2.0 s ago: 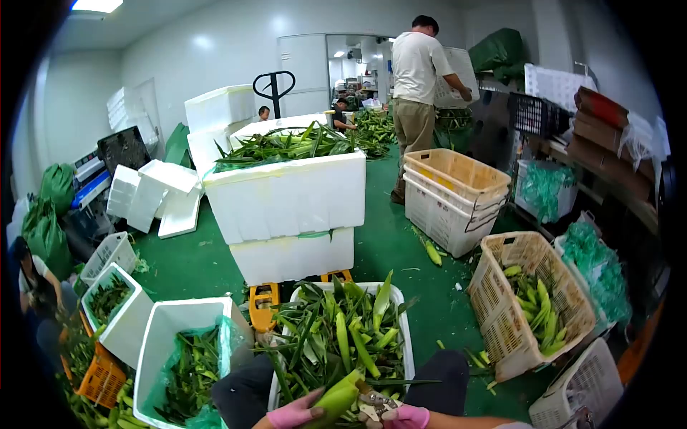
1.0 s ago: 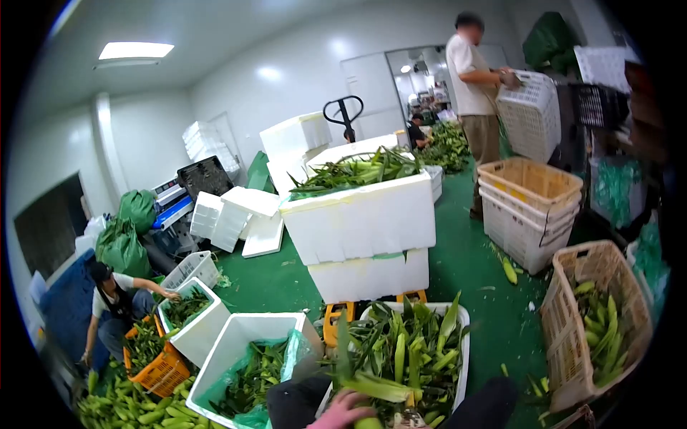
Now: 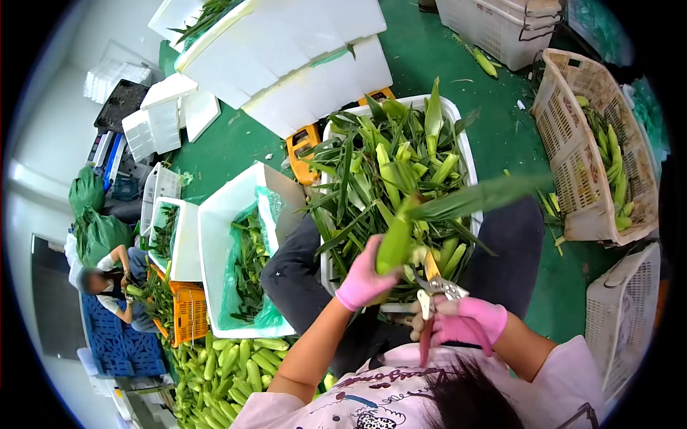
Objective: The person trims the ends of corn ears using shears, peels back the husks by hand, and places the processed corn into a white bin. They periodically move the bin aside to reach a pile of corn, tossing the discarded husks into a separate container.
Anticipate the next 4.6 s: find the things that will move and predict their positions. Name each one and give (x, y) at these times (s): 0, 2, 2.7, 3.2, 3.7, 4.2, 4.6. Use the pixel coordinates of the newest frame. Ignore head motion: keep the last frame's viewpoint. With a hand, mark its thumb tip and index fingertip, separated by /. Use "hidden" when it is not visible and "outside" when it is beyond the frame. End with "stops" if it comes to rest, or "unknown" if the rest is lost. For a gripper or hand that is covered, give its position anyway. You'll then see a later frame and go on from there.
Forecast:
pruning shears with red handles: (434, 290) (406, 298) hidden hidden (459, 277) (443, 255) (448, 253)
green ear of corn: hidden hidden hidden (227, 269) (374, 235) (388, 253) (395, 233)
left hand: (399, 272)/(391, 238) (267, 295)/(269, 294) (281, 313)/(275, 311) (222, 296)/(210, 288) (343, 267)/(378, 267) (375, 285)/(385, 244) (393, 288)/(375, 228)
right hand: (437, 319)/(416, 310) (392, 310)/(399, 301) (383, 293)/(386, 282) (387, 305)/(382, 289) (448, 312)/(435, 264) (438, 286)/(433, 230) (439, 283)/(435, 224)

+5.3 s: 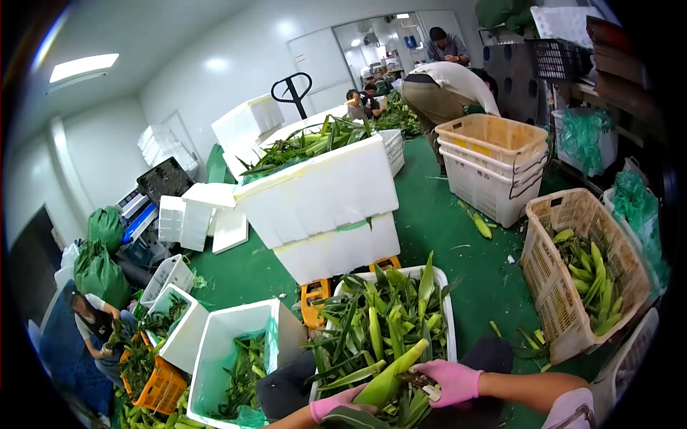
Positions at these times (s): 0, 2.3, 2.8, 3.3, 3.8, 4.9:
pruning shears with red handles: (425, 385) hidden hidden hidden (392, 378) (387, 389)
green ear of corn: (389, 379) hidden hidden (339, 381) stops

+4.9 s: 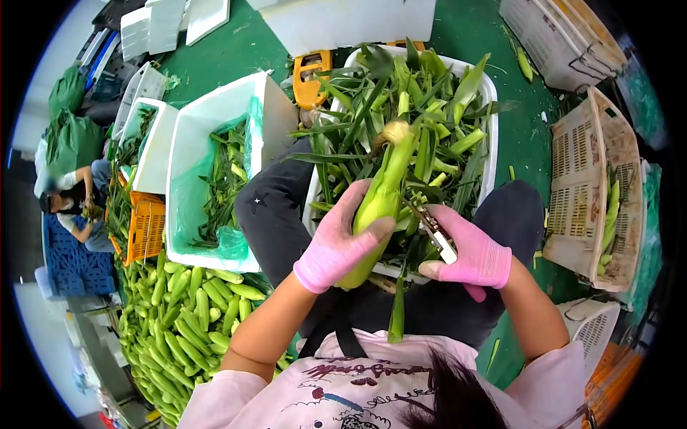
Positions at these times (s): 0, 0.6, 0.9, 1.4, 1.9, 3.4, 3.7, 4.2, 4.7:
pruning shears with red handles: (438, 238) (461, 232) (479, 237) (439, 258) (337, 292) (408, 117) (407, 125) (446, 161) (505, 228)
green ear of corn: (376, 214) (378, 257) (402, 238) (382, 262) (311, 277) hidden hidden hidden hidden
green ear of corn: hidden hidden hidden hidden hidden hidden (200, 179) (147, 168) (425, 135)
left hand: (394, 225)/(379, 183) (397, 254)/(402, 232) (415, 263)/(409, 214) (394, 283)/(386, 228) (313, 310)/(314, 243) (226, 178)/(218, 185) (194, 180)/(207, 181) (131, 171)/(162, 161) (418, 213)/(403, 150)
right hand: (425, 271)/(427, 208) (450, 257)/(437, 240) (453, 255)/(445, 237) (400, 278)/(401, 245) (333, 340)/(335, 283) (397, 120)/(402, 120) (394, 134)/(399, 133) (418, 267)/(407, 246) (490, 264)/(499, 195)

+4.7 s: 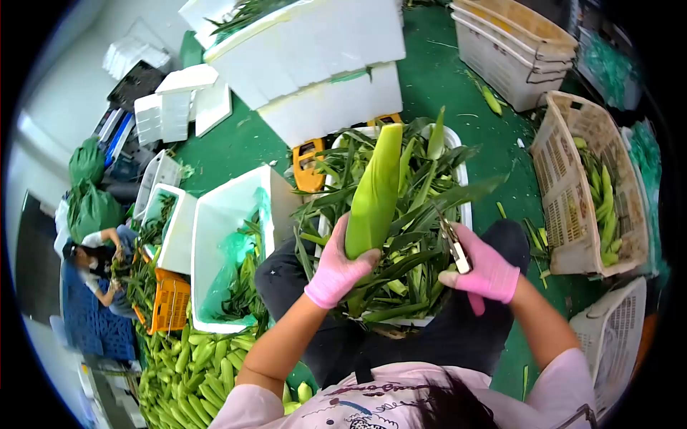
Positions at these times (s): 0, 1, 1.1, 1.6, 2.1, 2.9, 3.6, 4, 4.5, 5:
pruning shears with red handles: (456, 250) (430, 296) (408, 295) (434, 291) (445, 261) (414, 264) (457, 224) (421, 288) (415, 288) (358, 336)
green ear of corn: (375, 198) (378, 248) (377, 247) (319, 258) (415, 259) (379, 281) (343, 287) (361, 288) (352, 308) (291, 336)
left hand: (378, 254)/(364, 212) (342, 273)/(375, 253) (341, 280)/(357, 242) (318, 259)/(295, 231) (370, 281)/(380, 259) (386, 270)/(386, 257) (316, 265)/(339, 258) (366, 298)/(369, 260) (344, 321)/(370, 297) (284, 356)/(310, 322)
right hand: (447, 281)/(448, 227) (414, 288)/(406, 276) (399, 272)/(390, 265) (431, 303)/(426, 301) (429, 278)/(416, 261) (395, 277)/(415, 238) (442, 242)/(441, 220) (415, 320)/(406, 282) (408, 313)/(401, 299) (356, 369)/(337, 330)

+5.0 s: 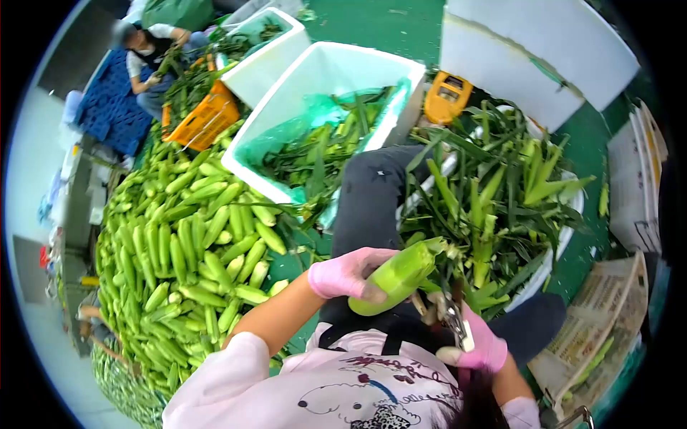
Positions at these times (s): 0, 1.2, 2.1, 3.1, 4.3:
pruning shears with red handles: (457, 324) (461, 299) (486, 303) (547, 292) (541, 256)
green ear of corn: hidden hidden (332, 89) (511, 229) (474, 211)
left hand: (381, 305)/(417, 272) (326, 110)/(330, 110) (347, 116)/(334, 102) (518, 226)/(509, 227) (476, 226)/(481, 212)
right hand: (436, 358)/(432, 298) (436, 288)/(442, 279) (462, 304)/(463, 278) (537, 314)/(533, 277) (541, 268)/(526, 246)

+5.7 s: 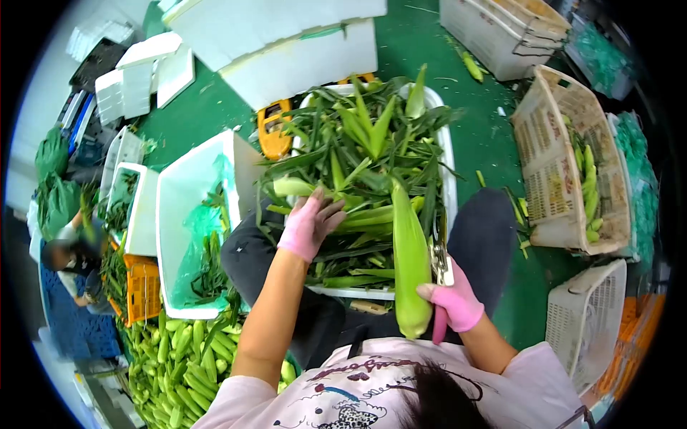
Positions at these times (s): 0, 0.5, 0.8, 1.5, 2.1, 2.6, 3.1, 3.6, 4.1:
pruning shears with red handles: (440, 266) (404, 279) (402, 292) (375, 301) (356, 284) (355, 273) (383, 187) (407, 221) (402, 216)
green ear of corn: (410, 263) (353, 270) (335, 305) (183, 353) hidden hidden hidden hidden hidden
green ear of corn: hidden hidden hidden hidden (213, 249) (188, 225) (331, 165) (347, 234) (250, 218)
left hand: (319, 192)/(321, 190) (360, 281)/(351, 244) (323, 285)/(366, 297) (175, 362)/(186, 350) (213, 261)/(214, 265) (195, 234)/(195, 226) (333, 217)/(301, 176) (349, 276)/(369, 229) (275, 231)/(251, 197)
right hand: (424, 290)/(419, 253) (398, 310)/(392, 270) (397, 319)/(379, 286) (354, 337)/(345, 316) (337, 309)/(345, 290) (334, 301)/(335, 273) (386, 213)/(378, 157) (412, 253)/(388, 249) (412, 207)/(401, 209)

